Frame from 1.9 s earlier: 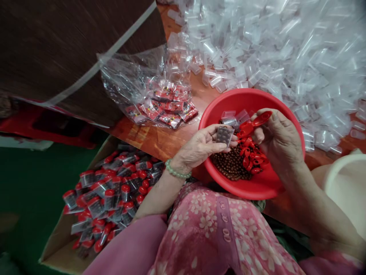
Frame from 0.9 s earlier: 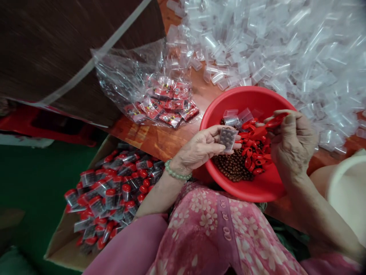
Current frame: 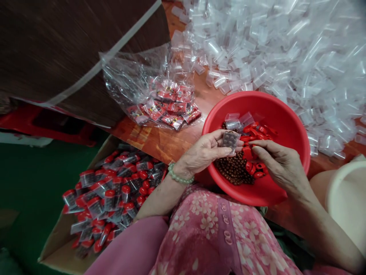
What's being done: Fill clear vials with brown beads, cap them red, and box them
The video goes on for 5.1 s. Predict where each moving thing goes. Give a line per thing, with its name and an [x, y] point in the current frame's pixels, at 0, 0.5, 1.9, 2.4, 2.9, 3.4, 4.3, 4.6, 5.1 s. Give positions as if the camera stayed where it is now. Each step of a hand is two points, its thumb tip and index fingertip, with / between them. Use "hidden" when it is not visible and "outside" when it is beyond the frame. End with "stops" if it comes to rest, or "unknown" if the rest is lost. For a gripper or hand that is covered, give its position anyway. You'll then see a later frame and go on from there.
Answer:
clear plastic vial: [230, 141] [229, 138] [228, 141] [228, 141] [228, 140] [228, 142] [229, 144] [231, 144] [233, 148]
red vial cap: [254, 148] hidden [248, 142] hidden hidden hidden hidden [248, 141] [249, 143]
left hand: [238, 151]/[240, 138] [237, 150]/[238, 138] [227, 143]/[238, 137] [230, 144]/[238, 137] [231, 151]/[238, 138] [233, 150]/[237, 139] [235, 150]/[238, 143] [237, 150]/[238, 144] [241, 156]/[238, 154]
right hand: [253, 147]/[247, 145] [241, 148]/[235, 144] [243, 144]/[237, 136] [241, 148]/[233, 139] [241, 148]/[234, 141] [241, 147]/[232, 140] [238, 149]/[229, 141] [245, 145]/[240, 136] [245, 147]/[237, 143]

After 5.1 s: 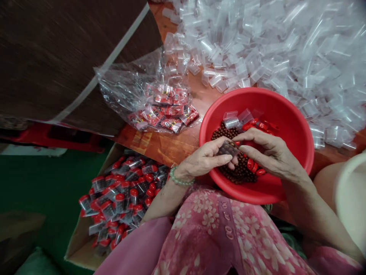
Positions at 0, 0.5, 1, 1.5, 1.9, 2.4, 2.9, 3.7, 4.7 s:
clear plastic vial: [229, 150] [226, 153] [225, 153] [225, 152] [226, 152] [225, 151] [225, 151] [224, 151] [229, 140]
red vial cap: [245, 143] [245, 146] [243, 144] [244, 144] [247, 142] [252, 135] [246, 138] [258, 137] [253, 127]
left hand: [237, 158]/[235, 155] [234, 159]/[232, 159] [224, 129]/[237, 156] [219, 121]/[244, 151] [219, 121]/[238, 156] [221, 122]/[240, 156] [223, 126]/[236, 159] [221, 124]/[238, 153] [237, 151]/[241, 139]
right hand: [240, 148]/[232, 144] [237, 159]/[234, 152] [231, 162]/[235, 151] [232, 160]/[236, 149] [235, 159]/[241, 147] [236, 145]/[234, 139] [231, 145]/[229, 143] [239, 143]/[241, 141] [244, 136]/[246, 114]

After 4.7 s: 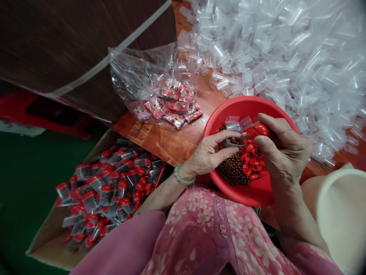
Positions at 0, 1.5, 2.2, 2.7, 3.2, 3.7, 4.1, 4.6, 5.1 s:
clear plastic vial: [235, 141] [231, 139] [232, 142] [229, 144] [142, 169] hidden hidden hidden hidden
red vial cap: [261, 130] [237, 131] [234, 132] [231, 130] [134, 163] hidden hidden hidden hidden
clear plastic vial: [233, 127] [233, 127] [233, 127] [233, 127] [233, 127] [233, 127] [237, 125] [230, 134] [223, 144]
left hand: [243, 150]/[246, 141] [245, 141]/[242, 143] [248, 138]/[241, 145] [238, 128]/[243, 141] [136, 179]/[141, 156] [135, 148]/[136, 136] [232, 129]/[238, 127] [227, 125]/[232, 125] [226, 123]/[230, 122]
right hand: [252, 137]/[256, 118] [226, 152]/[235, 119] [222, 151]/[229, 127] [219, 163]/[228, 120] [247, 134]/[244, 126] [246, 142]/[242, 143] [239, 131]/[236, 129] [232, 125]/[228, 127] [224, 152]/[220, 147]

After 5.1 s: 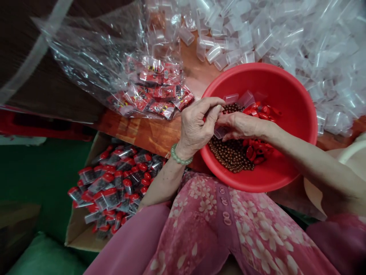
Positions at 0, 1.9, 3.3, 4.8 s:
clear plastic vial: [220, 131] hidden [233, 133] [238, 126]
left hand: [220, 106]/[226, 104] [223, 106]/[225, 103] [233, 139]/[235, 128] [238, 135]/[243, 126]

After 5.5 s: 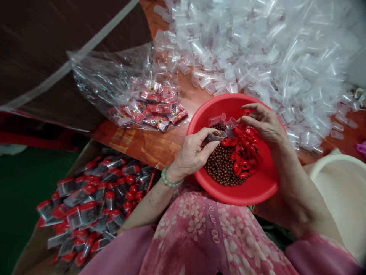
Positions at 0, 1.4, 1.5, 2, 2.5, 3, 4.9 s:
red vial cap: hidden [224, 130] [226, 129] [230, 121] [215, 128] [212, 125] hidden
left hand: [219, 142]/[221, 135] [221, 142]/[217, 135] [221, 141]/[218, 134] [225, 145]/[226, 140] [224, 143]/[225, 136] [224, 134]/[218, 141] [125, 167]/[130, 150]

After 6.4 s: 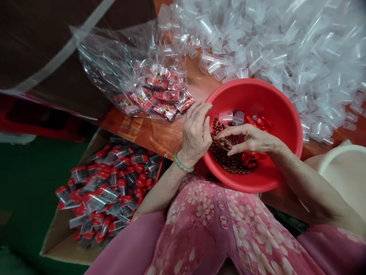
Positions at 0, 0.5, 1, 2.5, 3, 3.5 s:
clear plastic vial: [224, 143] [228, 141] [233, 138] [231, 138] [230, 138] [222, 126]
left hand: [208, 119]/[214, 107] [217, 134]/[224, 123] [235, 146]/[234, 121] [236, 146]/[240, 139] [233, 146]/[240, 138] [231, 129]/[226, 123]
right hand: [227, 156]/[216, 142] [231, 155]/[218, 140] [237, 151]/[225, 137] [233, 152]/[245, 135] [231, 152]/[248, 147] [241, 164]/[234, 157]

